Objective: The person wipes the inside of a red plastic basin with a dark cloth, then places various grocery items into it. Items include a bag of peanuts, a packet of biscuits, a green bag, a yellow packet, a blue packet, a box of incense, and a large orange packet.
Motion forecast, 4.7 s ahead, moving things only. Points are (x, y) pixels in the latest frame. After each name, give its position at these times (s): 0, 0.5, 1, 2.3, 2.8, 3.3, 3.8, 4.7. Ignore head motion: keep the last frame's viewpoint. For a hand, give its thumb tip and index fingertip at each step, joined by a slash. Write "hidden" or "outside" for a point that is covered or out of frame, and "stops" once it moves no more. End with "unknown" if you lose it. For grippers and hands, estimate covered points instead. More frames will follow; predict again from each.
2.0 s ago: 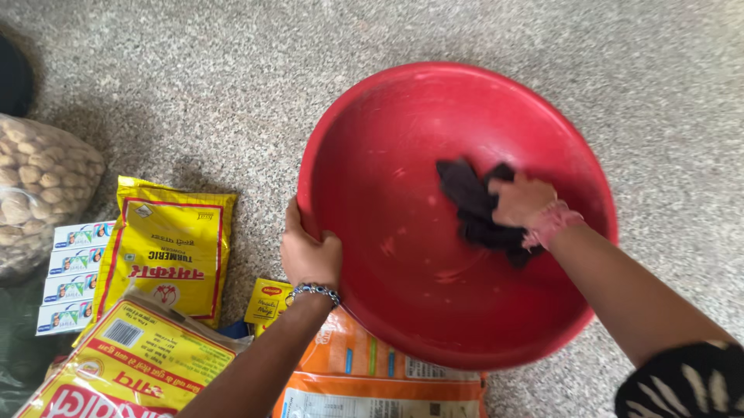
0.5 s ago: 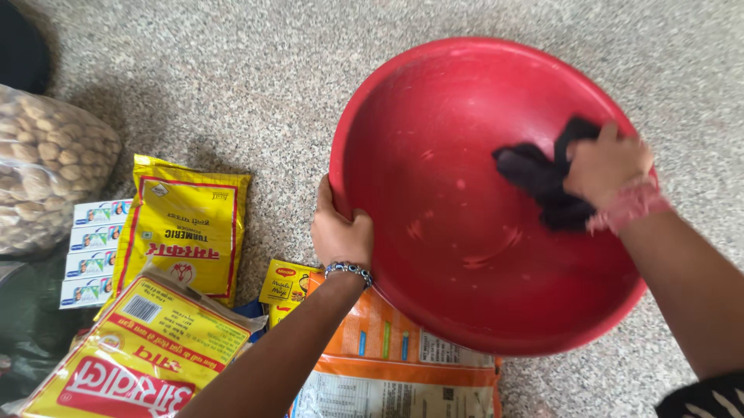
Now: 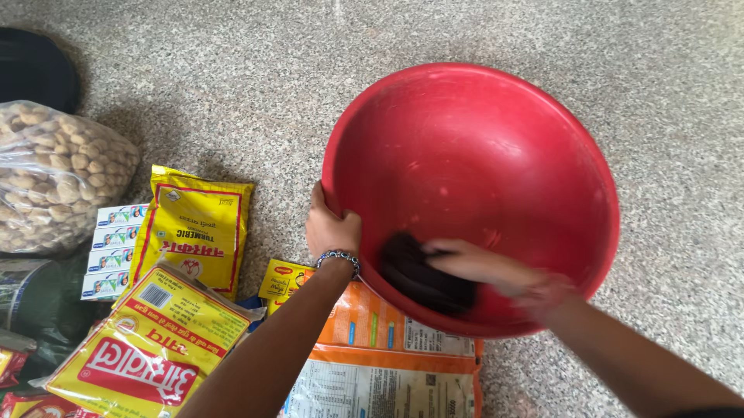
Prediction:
red plastic basin: (470, 200) (470, 196) (470, 197) (473, 194) (486, 183) (497, 185) (485, 195) (484, 195)
dark cloth: (424, 274) (440, 279) (530, 246) (539, 114) (390, 79) (431, 93) (518, 226) (387, 175)
left hand: (347, 214)/(316, 181) (348, 217)/(314, 185) (347, 216)/(312, 185) (352, 222)/(314, 183) (364, 218)/(327, 179) (357, 223)/(320, 189) (357, 224)/(323, 188) (363, 217)/(331, 189)
right hand: (428, 262)/(420, 252) (447, 277)/(431, 263) (537, 257)/(546, 246) (565, 127)/(573, 97) (414, 103)/(410, 81) (455, 98)/(440, 82) (543, 241)/(536, 227) (407, 183)/(401, 155)

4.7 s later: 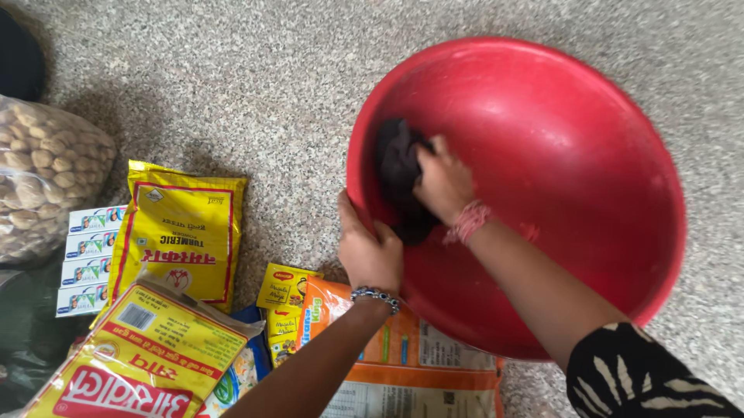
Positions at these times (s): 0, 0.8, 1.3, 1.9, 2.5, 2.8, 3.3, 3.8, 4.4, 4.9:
red plastic basin: (515, 200) (528, 193) (498, 196) (470, 187) (463, 178) (462, 178) (462, 178) (470, 178) (491, 150) (491, 150)
dark cloth: (401, 176) (525, 185) (469, 283) (649, 296) outside outside (654, 332) (682, 376) stops
left hand: (376, 225)/(340, 194) (387, 220)/(348, 185) (378, 232)/(338, 198) (364, 229)/(328, 211) (362, 232)/(326, 221) (356, 235)/(329, 229) (358, 239)/(336, 241) (342, 233)/(326, 235) (249, 243)/(241, 244) (137, 264)/(129, 262)
right hand: (422, 184)/(415, 153) (554, 196)/(555, 167) (480, 275)/(467, 252) (645, 226)/(614, 214) outside (736, 287)/(743, 265) (652, 291)/(660, 277) (686, 254)/(700, 231) (546, 160)/(555, 109) (323, 172)/(313, 116)

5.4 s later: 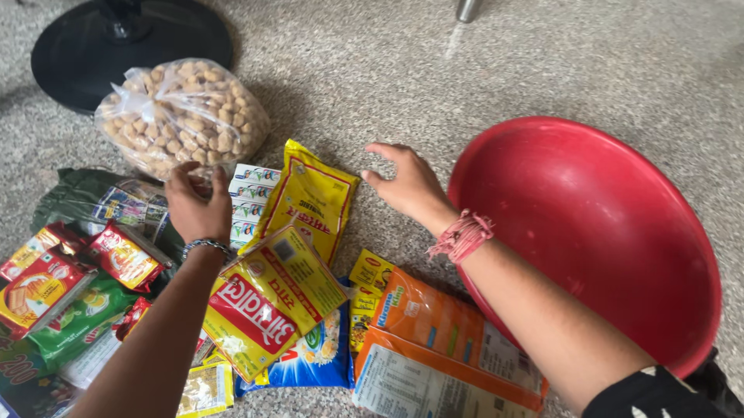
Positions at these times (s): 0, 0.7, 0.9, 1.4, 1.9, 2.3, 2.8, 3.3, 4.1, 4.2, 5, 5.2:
clear bag of beige nuggets: (184, 120) (207, 122) (215, 127) (233, 131) (240, 131) (242, 132) (237, 112) (246, 74) (358, 23) (384, 21) (557, 138) (564, 167)
left hand: (220, 171)/(198, 168) (209, 140)/(139, 144) (179, 131)/(127, 155) (163, 125)/(136, 163) (168, 129)/(128, 166) (169, 138)/(129, 147) (162, 127)/(117, 120) (161, 101)/(101, 78) (301, 73)/(220, 6) (343, 76)/outside (624, 203)/(551, 119) (633, 221)/(565, 143)
right hand: (367, 175)/(369, 148) (241, 121)/(256, 93) (218, 113)/(252, 85) (201, 96)/(238, 90) (201, 106)/(229, 104) (217, 115)/(226, 109) (223, 94)/(240, 61) (241, 67)/(257, 25) (429, 47)/outside (479, 51)/outside (739, 211)/outside (733, 234)/(741, 188)

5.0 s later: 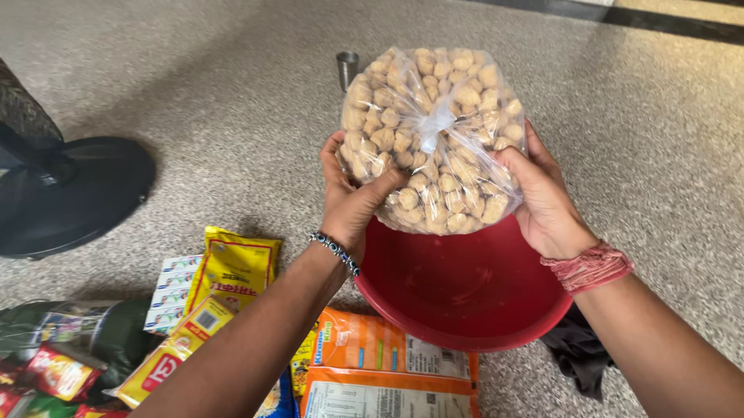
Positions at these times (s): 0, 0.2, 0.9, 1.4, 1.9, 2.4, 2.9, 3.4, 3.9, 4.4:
clear bag of beige nuggets: (434, 139) (456, 159) (464, 207) (457, 224) (454, 232) stops
left hand: (404, 178)/(348, 131) (433, 188)/(381, 145) (443, 222)/(405, 196) (437, 233)/(405, 209) (436, 239)/(402, 219) (438, 251)/(398, 228) (445, 231)/(413, 189) (444, 229)/(441, 204) (442, 229)/(437, 203) (457, 257)/(455, 215)
right hand: (498, 156)/(507, 114) (518, 174)/(522, 137) (512, 213)/(515, 189) (498, 223)/(501, 203) (494, 230)/(495, 212) (487, 234)/(494, 220) (465, 222)/(487, 192) (446, 220)/(450, 194) (445, 219)/(447, 196) (455, 248)/(455, 220)

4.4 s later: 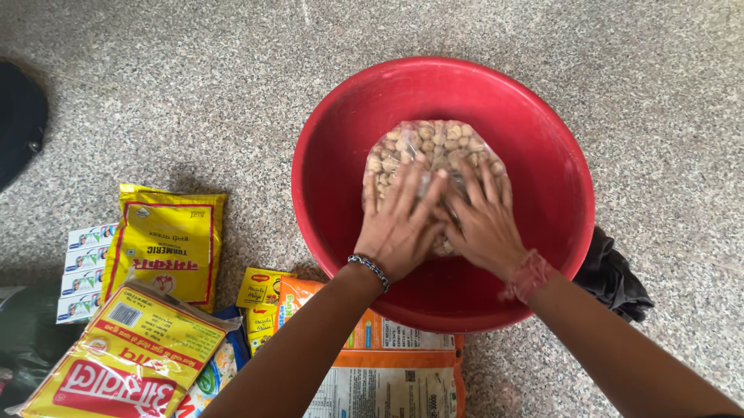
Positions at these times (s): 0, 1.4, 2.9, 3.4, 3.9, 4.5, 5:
clear bag of beige nuggets: (437, 186) (435, 208) stops
yellow and red Oswal soap packet: (134, 354) (134, 354) (134, 354) (134, 354) (134, 354) (140, 382) (155, 371)
left hand: (441, 226)/(439, 173) (371, 270)/(377, 214) (152, 342)/(104, 295) (26, 382)/outside (28, 408)/outside (56, 413)/outside (58, 400)/(9, 406)
right hand: (439, 211)/(438, 175) (415, 236)/(415, 188) (221, 327)/(199, 281) (205, 347)/(182, 304) (203, 354)/(190, 307) (207, 366)/(213, 309) (213, 343)/(232, 300)

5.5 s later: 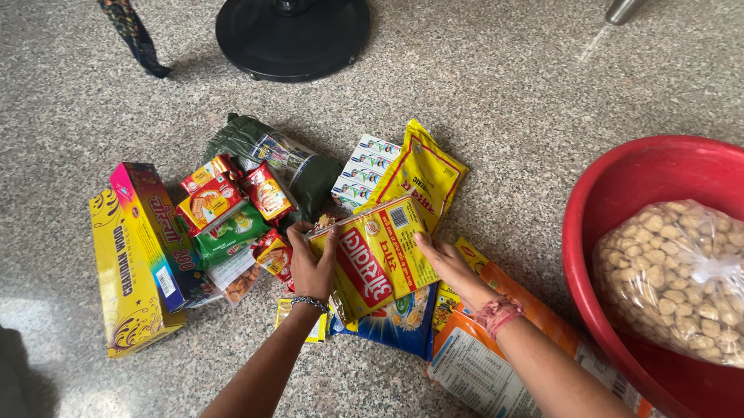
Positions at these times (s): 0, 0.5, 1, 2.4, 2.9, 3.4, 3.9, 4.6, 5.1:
yellow and red Oswal soap packet: (374, 258) (378, 258) (399, 250) outside outside outside outside outside (718, 174)
left hand: (336, 228)/(310, 228) (337, 223)/(311, 226) (345, 209)/(318, 211) outside/(696, 60) (742, 193)/(721, 144) (697, 173)/(688, 129) (676, 175)/(656, 137) (678, 181)/(666, 152) (666, 177)/(635, 157)
right hand: (419, 237)/(415, 237) (423, 236)/(414, 240) (443, 224)/(428, 228) outside outside outside outside outside outside/(737, 181)

